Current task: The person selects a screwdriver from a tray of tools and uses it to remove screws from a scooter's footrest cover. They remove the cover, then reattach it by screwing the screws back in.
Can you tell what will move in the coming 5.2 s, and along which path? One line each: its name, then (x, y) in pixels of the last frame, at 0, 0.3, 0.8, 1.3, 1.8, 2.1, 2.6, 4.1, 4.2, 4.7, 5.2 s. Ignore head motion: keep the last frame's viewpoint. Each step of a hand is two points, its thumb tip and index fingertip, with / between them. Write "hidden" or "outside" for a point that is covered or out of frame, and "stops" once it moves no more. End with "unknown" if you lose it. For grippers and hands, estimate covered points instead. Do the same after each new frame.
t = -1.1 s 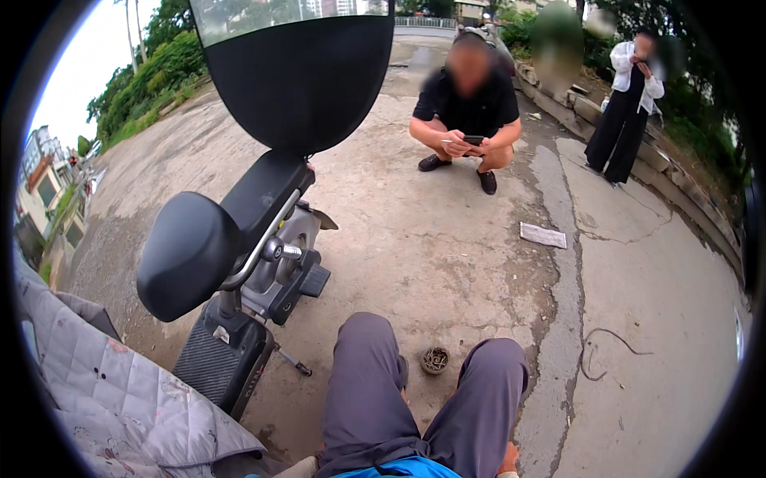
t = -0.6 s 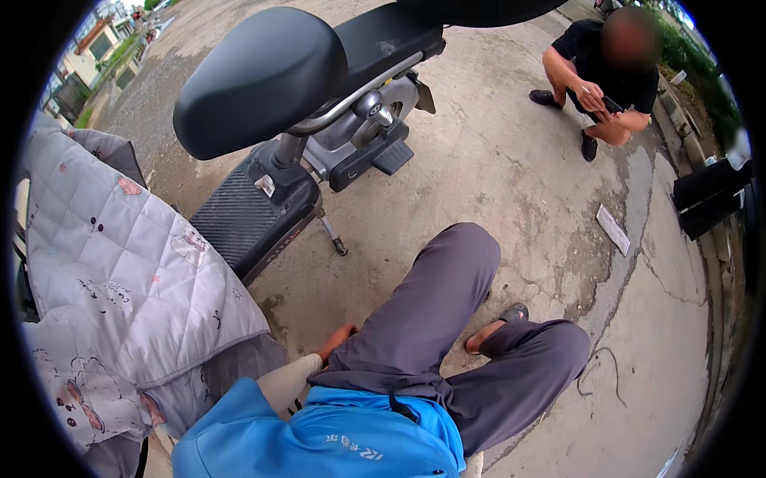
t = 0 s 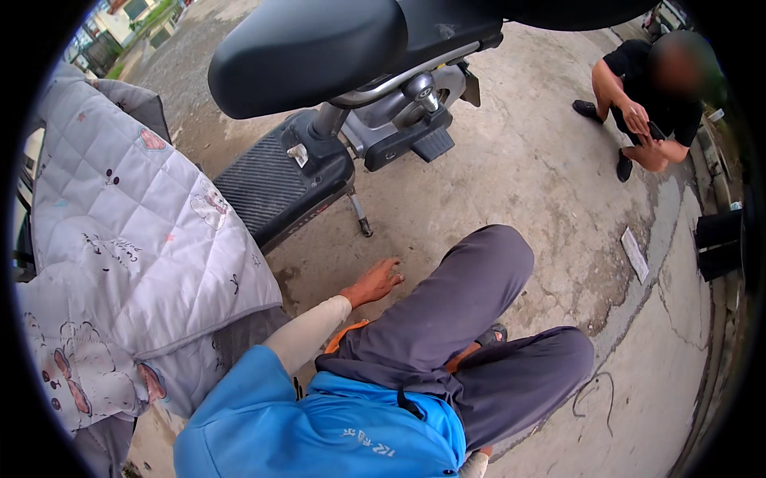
long screwdriver with black handle: hidden (548, 433) (480, 228) (424, 203) (416, 201) (416, 199) (416, 200) (451, 196) (445, 195) (536, 184) (513, 412)
left hand: (400, 277)/(397, 266) (346, 166)/(341, 149) (321, 141)/(308, 121) (318, 147)/(307, 126) (315, 147)/(305, 124) (316, 148)/(307, 125) (316, 147)/(306, 124) (316, 146)/(306, 124) (315, 146)/(305, 124) (312, 141)/(303, 121) (302, 127)/(290, 113)
right hand: (476, 429)/(479, 431) (542, 431)/(550, 432) (498, 265)/(504, 248) (440, 230)/(444, 218) (426, 222)/(430, 214) (427, 224)/(431, 216) (427, 220)/(430, 212) (448, 221)/(455, 214) (447, 219)/(453, 214) (545, 204)/(550, 196) (507, 423)/(510, 423)

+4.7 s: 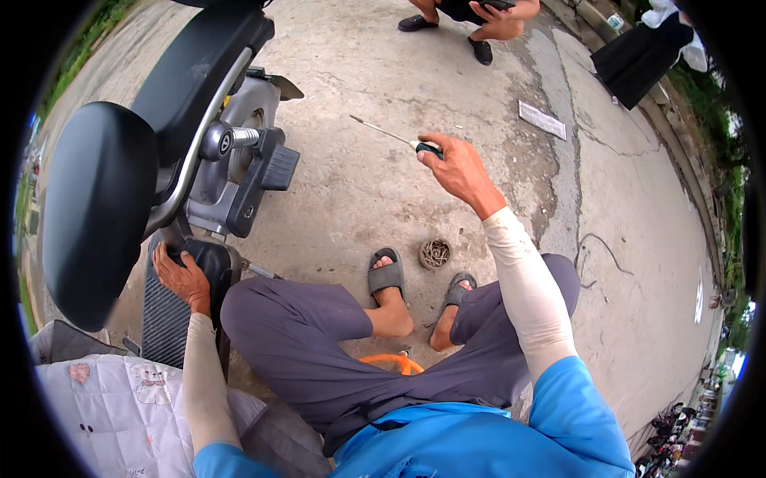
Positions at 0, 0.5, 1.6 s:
long screwdriver with black handle: (402, 139) (531, 336) (540, 357)
left hand: (182, 252)/(162, 241) (169, 240)/(152, 235) (202, 232)/(184, 222)
right hand: (425, 153)/(425, 139) (534, 349)/(536, 346) (545, 365)/(545, 366)

